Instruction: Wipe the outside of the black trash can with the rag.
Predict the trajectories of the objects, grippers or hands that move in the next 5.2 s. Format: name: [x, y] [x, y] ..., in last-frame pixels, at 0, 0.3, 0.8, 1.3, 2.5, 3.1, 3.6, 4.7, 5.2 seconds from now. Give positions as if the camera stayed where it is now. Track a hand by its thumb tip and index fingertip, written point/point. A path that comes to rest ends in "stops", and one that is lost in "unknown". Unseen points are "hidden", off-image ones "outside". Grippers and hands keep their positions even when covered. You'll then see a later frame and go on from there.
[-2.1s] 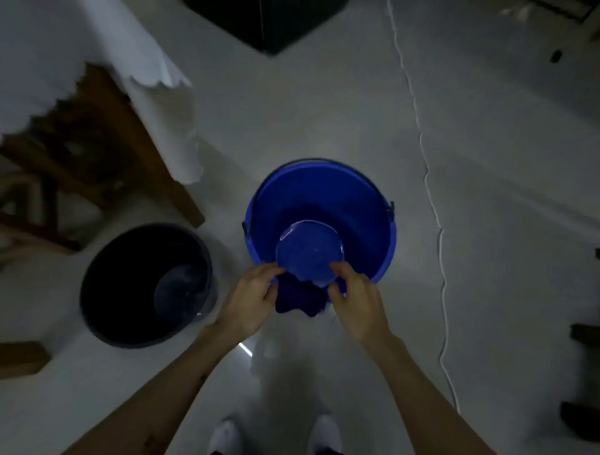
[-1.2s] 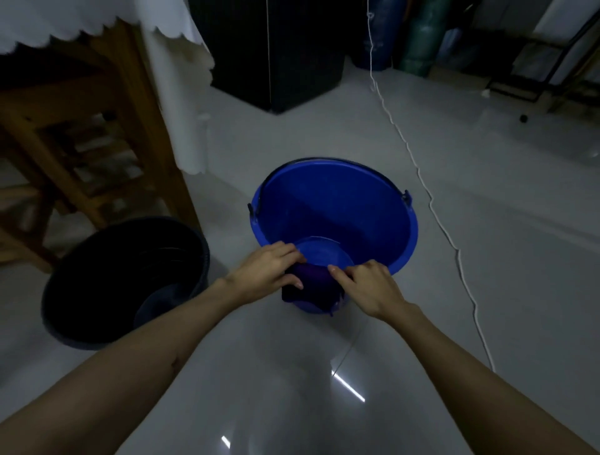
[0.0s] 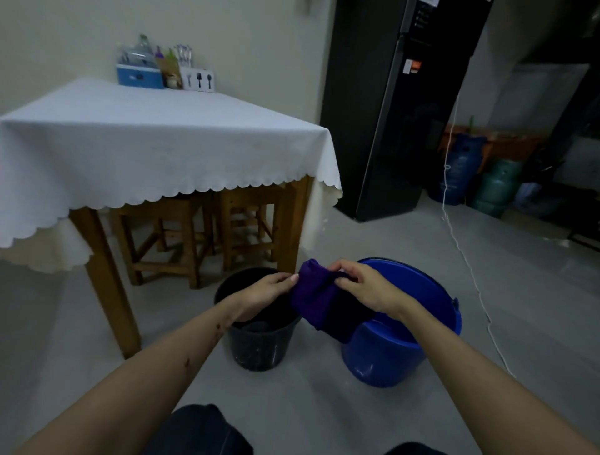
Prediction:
purple rag: [325, 300] [313, 298] [297, 313] [305, 323] [282, 296] [271, 309] [281, 347] [284, 361] [285, 288]
left hand: [302, 278]/[298, 280] [293, 281]/[291, 277] [275, 297]/[276, 292] [259, 337]/[253, 340] [258, 282]/[266, 271] [249, 279]/[261, 270] [250, 276]/[256, 266] [251, 278]/[257, 274] [261, 274]/[264, 271]
right hand: [335, 276]/[323, 274] [323, 283]/[321, 287] [301, 302]/[289, 297] [309, 312]/[299, 301] [276, 307]/[278, 290] [269, 315]/[266, 301] [283, 348]/[271, 340] [273, 364]/[266, 355] [281, 293]/[282, 283]

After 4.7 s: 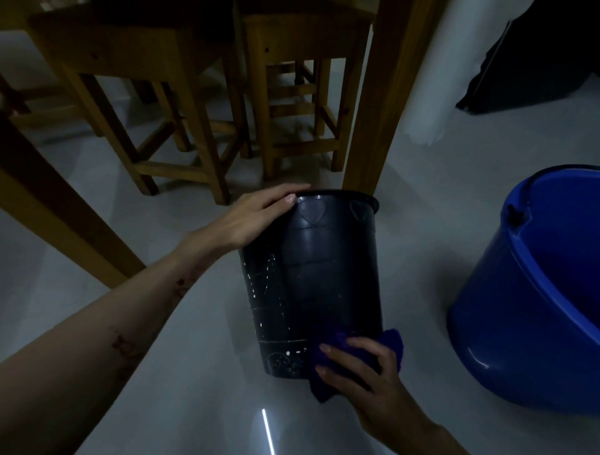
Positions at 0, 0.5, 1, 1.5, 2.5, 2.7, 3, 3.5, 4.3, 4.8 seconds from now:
purple rag: [354, 358] [364, 220] [346, 328] [401, 248] [350, 327] [399, 228] [356, 220] [353, 338] [359, 228] [356, 350]
black trash can: [314, 283] [316, 278] [323, 275] [331, 274] [328, 268] [330, 266] [328, 265] [331, 264] [333, 269] [342, 270]
left hand: [295, 196]/[308, 189] [316, 190]/[324, 184] [327, 191]/[332, 185] [311, 189]/[322, 189] [305, 181]/[319, 189] [318, 180]/[328, 181] [328, 175]/[338, 175] [327, 174]/[326, 176] [339, 174]/[339, 196] [330, 168]/[330, 174]
right hand: [334, 374]/[321, 357] [359, 233]/[362, 212] [325, 346]/[318, 330] [396, 260]/[405, 237] [364, 340]/[341, 327] [407, 240]/[416, 212] [350, 236]/[351, 210] [348, 356]/[323, 343] [353, 251]/[349, 226] [351, 367]/[324, 361]

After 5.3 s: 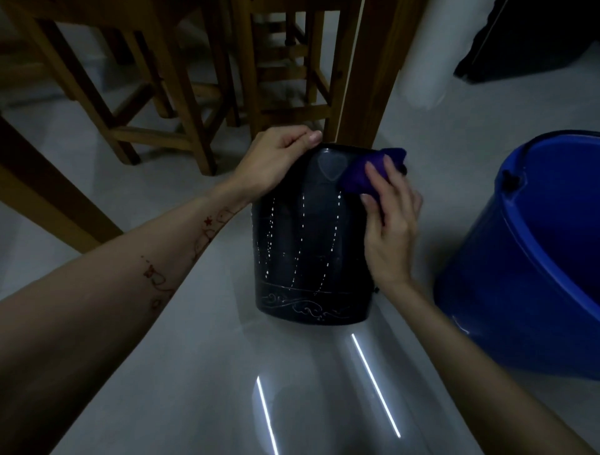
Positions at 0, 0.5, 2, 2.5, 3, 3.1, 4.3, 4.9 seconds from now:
purple rag: [373, 174] [332, 298] [356, 267] [393, 193] [345, 320] [351, 322] [317, 313] [319, 270]
black trash can: [319, 235] [321, 231] [327, 231] [326, 232] [333, 236] [330, 234] [295, 264] [310, 237]
left hand: [318, 135]/[320, 156] [318, 131]/[315, 154] [318, 136]/[330, 144] [309, 131]/[312, 155] [325, 136]/[325, 161] [319, 133]/[317, 158] [312, 158]/[307, 180] [326, 132]/[327, 154]
right hand: [368, 193]/[373, 167] [323, 309]/[301, 297] [364, 285]/[348, 267] [393, 187]/[404, 164] [330, 341]/[311, 332] [344, 330]/[327, 319] [322, 320]/[309, 300] [297, 281]/[280, 268]

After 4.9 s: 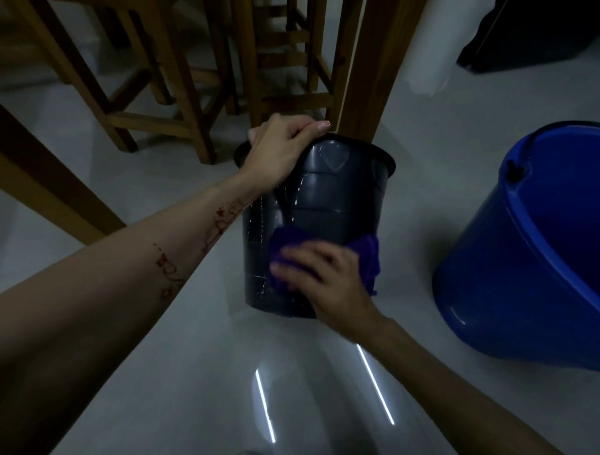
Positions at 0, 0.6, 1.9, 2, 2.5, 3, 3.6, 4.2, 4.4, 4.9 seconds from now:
purple rag: [321, 258] [379, 169] [349, 311] [361, 260] [339, 255] [387, 162] [348, 308] [352, 228] [348, 300] [356, 184]
black trash can: [311, 225] [320, 226] [322, 224] [322, 224] [330, 221] [334, 221] [339, 220] [327, 219] stops
left hand: [330, 118]/[330, 141] [305, 123]/[307, 146] [299, 126]/[296, 148] [300, 125]/[297, 147] [338, 117]/[333, 135] [331, 121]/[332, 148] [302, 104]/[310, 133] [293, 124]/[297, 144] [290, 125]/[296, 149] [331, 120]/[328, 142]
right hand: [298, 269]/[281, 256] [373, 177]/[383, 152] [345, 316]/[322, 309] [365, 272]/[350, 255] [310, 266]/[298, 248] [382, 175]/[388, 150] [337, 323]/[315, 313] [336, 239]/[332, 222] [341, 308]/[320, 297] [345, 193]/[350, 168]

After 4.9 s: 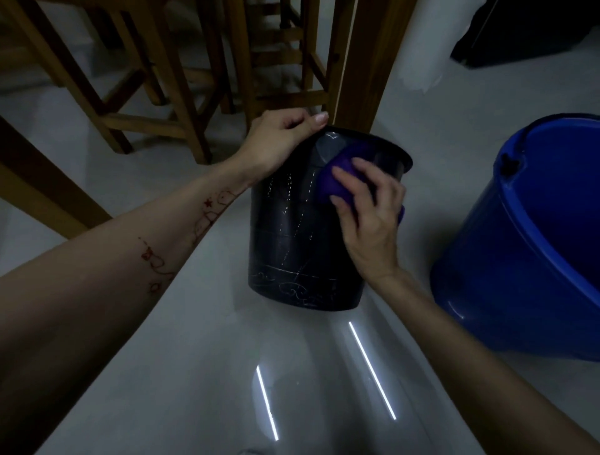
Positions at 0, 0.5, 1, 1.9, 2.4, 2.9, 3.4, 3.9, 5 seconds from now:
purple rag: [351, 180] [345, 271] [339, 228] [341, 224] [375, 171] [343, 293] [382, 164] [347, 269] [346, 294]
left hand: [324, 117]/[321, 139] [299, 107]/[300, 139] [315, 115]/[307, 148] [298, 133]/[321, 117] [298, 132]/[328, 120] [298, 134]/[327, 123] [308, 123]/[326, 122] [316, 121]/[333, 123] [313, 117]/[324, 115]
right hand: [339, 190]/[343, 164] [349, 282]/[329, 269] [316, 235]/[308, 218] [314, 231]/[308, 215] [376, 179]/[377, 157] [329, 304]/[310, 299] [382, 168]/[383, 148] [321, 277]/[312, 265] [331, 302]/[314, 292]

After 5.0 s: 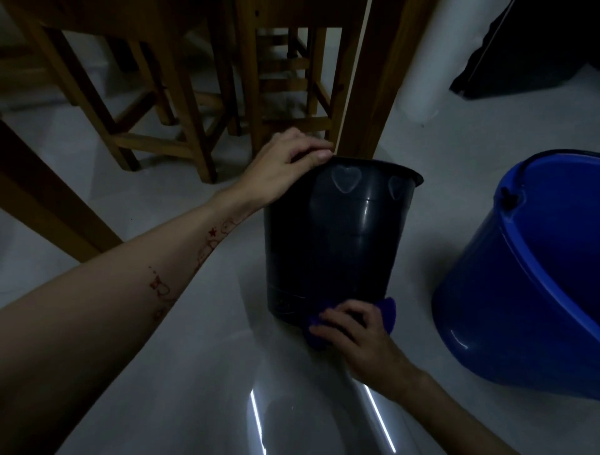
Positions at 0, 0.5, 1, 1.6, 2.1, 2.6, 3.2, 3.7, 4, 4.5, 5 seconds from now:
purple rag: [349, 321] [380, 193] [351, 324] [325, 279] [366, 206] [354, 278] [339, 313] [361, 206] [349, 306] [379, 197] [338, 283]
black trash can: [334, 242] [338, 244] [341, 238] [307, 264] [313, 258] [319, 236] [324, 233] [336, 242] [339, 236] [339, 239] [321, 238]
left hand: [320, 147]/[330, 144] [322, 151]/[321, 172] [310, 146]/[315, 153] [324, 157]/[318, 180] [324, 152]/[317, 174] [315, 135]/[314, 156] [313, 132]/[316, 153] [337, 144]/[328, 170] [336, 138]/[327, 168] [317, 171]/[326, 152] [316, 155]/[348, 131]
right hand: [333, 329]/[316, 318] [372, 200]/[376, 180] [341, 326]/[326, 319] [311, 289]/[305, 275] [366, 208]/[371, 187] [348, 287]/[340, 271] [322, 317]/[307, 309] [345, 213]/[348, 195] [321, 309]/[307, 303] [374, 203]/[380, 186] [330, 296]/[320, 282]

